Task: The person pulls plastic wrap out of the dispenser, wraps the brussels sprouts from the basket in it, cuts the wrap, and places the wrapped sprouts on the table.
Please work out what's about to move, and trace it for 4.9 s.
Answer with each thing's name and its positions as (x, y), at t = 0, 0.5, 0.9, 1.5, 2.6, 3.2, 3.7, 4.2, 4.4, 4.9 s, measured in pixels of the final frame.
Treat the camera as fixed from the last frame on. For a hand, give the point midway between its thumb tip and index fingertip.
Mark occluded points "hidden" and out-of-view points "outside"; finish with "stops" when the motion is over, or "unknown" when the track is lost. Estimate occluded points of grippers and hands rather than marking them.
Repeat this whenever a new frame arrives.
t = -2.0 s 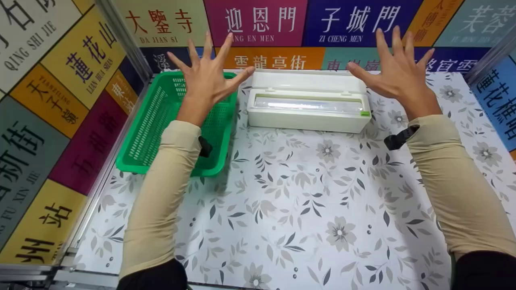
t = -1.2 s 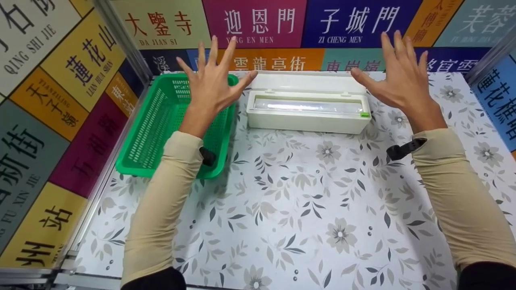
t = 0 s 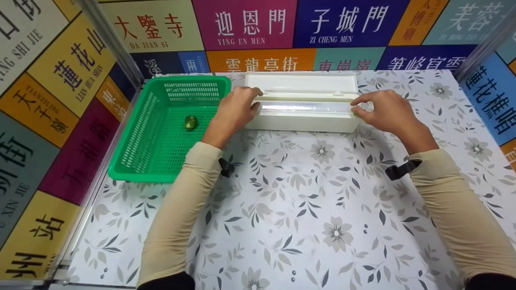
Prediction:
right hand: (356, 104) (352, 106) (352, 103) (350, 102) (354, 89) (354, 86) (353, 85) (355, 87) (354, 86) (357, 82)

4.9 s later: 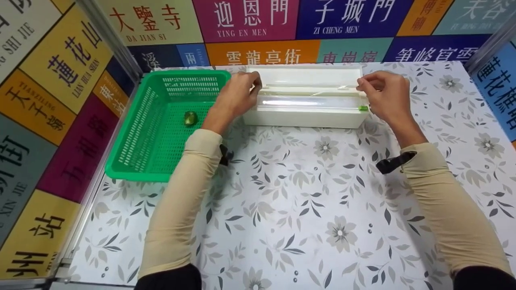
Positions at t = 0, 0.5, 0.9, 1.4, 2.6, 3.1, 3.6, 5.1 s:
clear plastic wrap sheet: (309, 95) (310, 94) (309, 94) (308, 89) (310, 82) (312, 79) (313, 76) (318, 69)
left hand: (266, 84) (266, 87) (263, 85) (262, 77) (261, 60) (260, 53) (260, 47) (256, 38)
right hand: (364, 76) (365, 75) (365, 74) (368, 69) (380, 56) (385, 50) (392, 42) (416, 34)

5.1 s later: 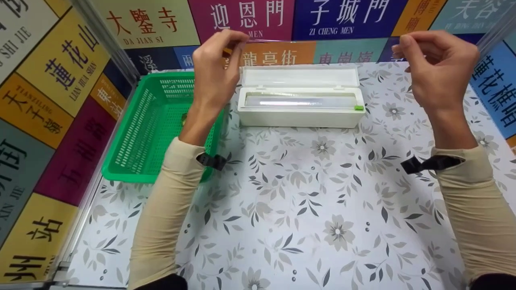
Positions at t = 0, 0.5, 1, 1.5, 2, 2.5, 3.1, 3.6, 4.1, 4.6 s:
clear plastic wrap sheet: (313, 69) (312, 84) (305, 113) (296, 127) (301, 140) (303, 145) stops
left hand: (251, 39) (247, 63) (241, 97) (239, 122) (252, 166) (253, 170) (258, 178) (262, 174) (226, 96) (205, 77)
right hand: (408, 34) (408, 70) (388, 124) (359, 156) (362, 171) (359, 176) stops

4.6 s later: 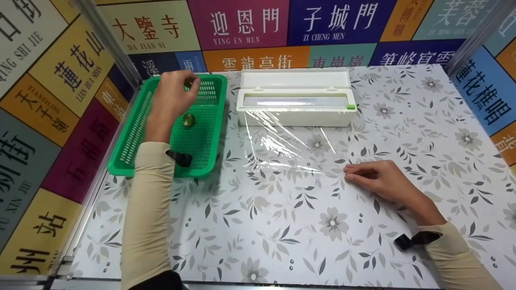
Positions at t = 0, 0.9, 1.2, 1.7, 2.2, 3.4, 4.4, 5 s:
green brussels sprout: (189, 121) (189, 120) hidden hidden hidden (194, 85) (240, 83) (281, 115)
left hand: (205, 79) (199, 107) (197, 111) (195, 113) (198, 111) (203, 81) (249, 80) (288, 111)

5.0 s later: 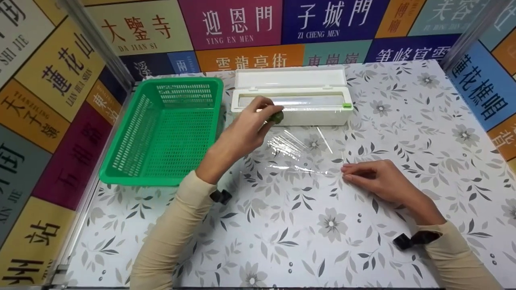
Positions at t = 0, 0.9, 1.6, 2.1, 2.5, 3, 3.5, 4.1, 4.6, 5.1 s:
green brussels sprout: (276, 117) (292, 150) (288, 155) (287, 148) (287, 148) (287, 148) (287, 148) (287, 148) (288, 142) (290, 143)
left hand: (284, 112) (300, 149) (292, 158) (269, 170) (263, 162) (261, 144) (262, 138) (264, 133) (286, 138) (298, 144)
right hand: (350, 173) (349, 173) (349, 172) (352, 161) (354, 150) (351, 141) (347, 137) (346, 137) (346, 136) (353, 124)

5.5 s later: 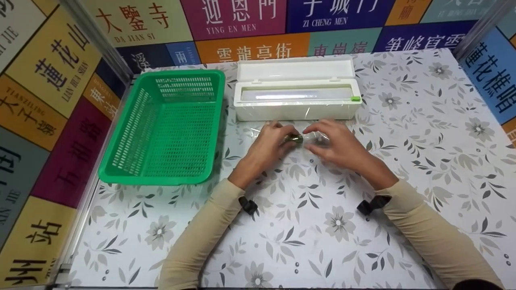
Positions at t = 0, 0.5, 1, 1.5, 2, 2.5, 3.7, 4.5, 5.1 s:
clear plastic wrap sheet: (301, 130) (298, 127) (297, 122) (299, 120) (303, 122) (305, 122) (280, 125) stops
green brussels sprout: (295, 139) (293, 136) (294, 128) (295, 124) (295, 126) (295, 127) (290, 128) stops
left hand: (303, 137) (299, 131) (297, 124) (296, 118) (294, 116) (301, 118) (363, 98) (361, 95) (358, 95)
right hand: (312, 136) (303, 133) (303, 126) (307, 125) (327, 125) (355, 102) (355, 97) stops

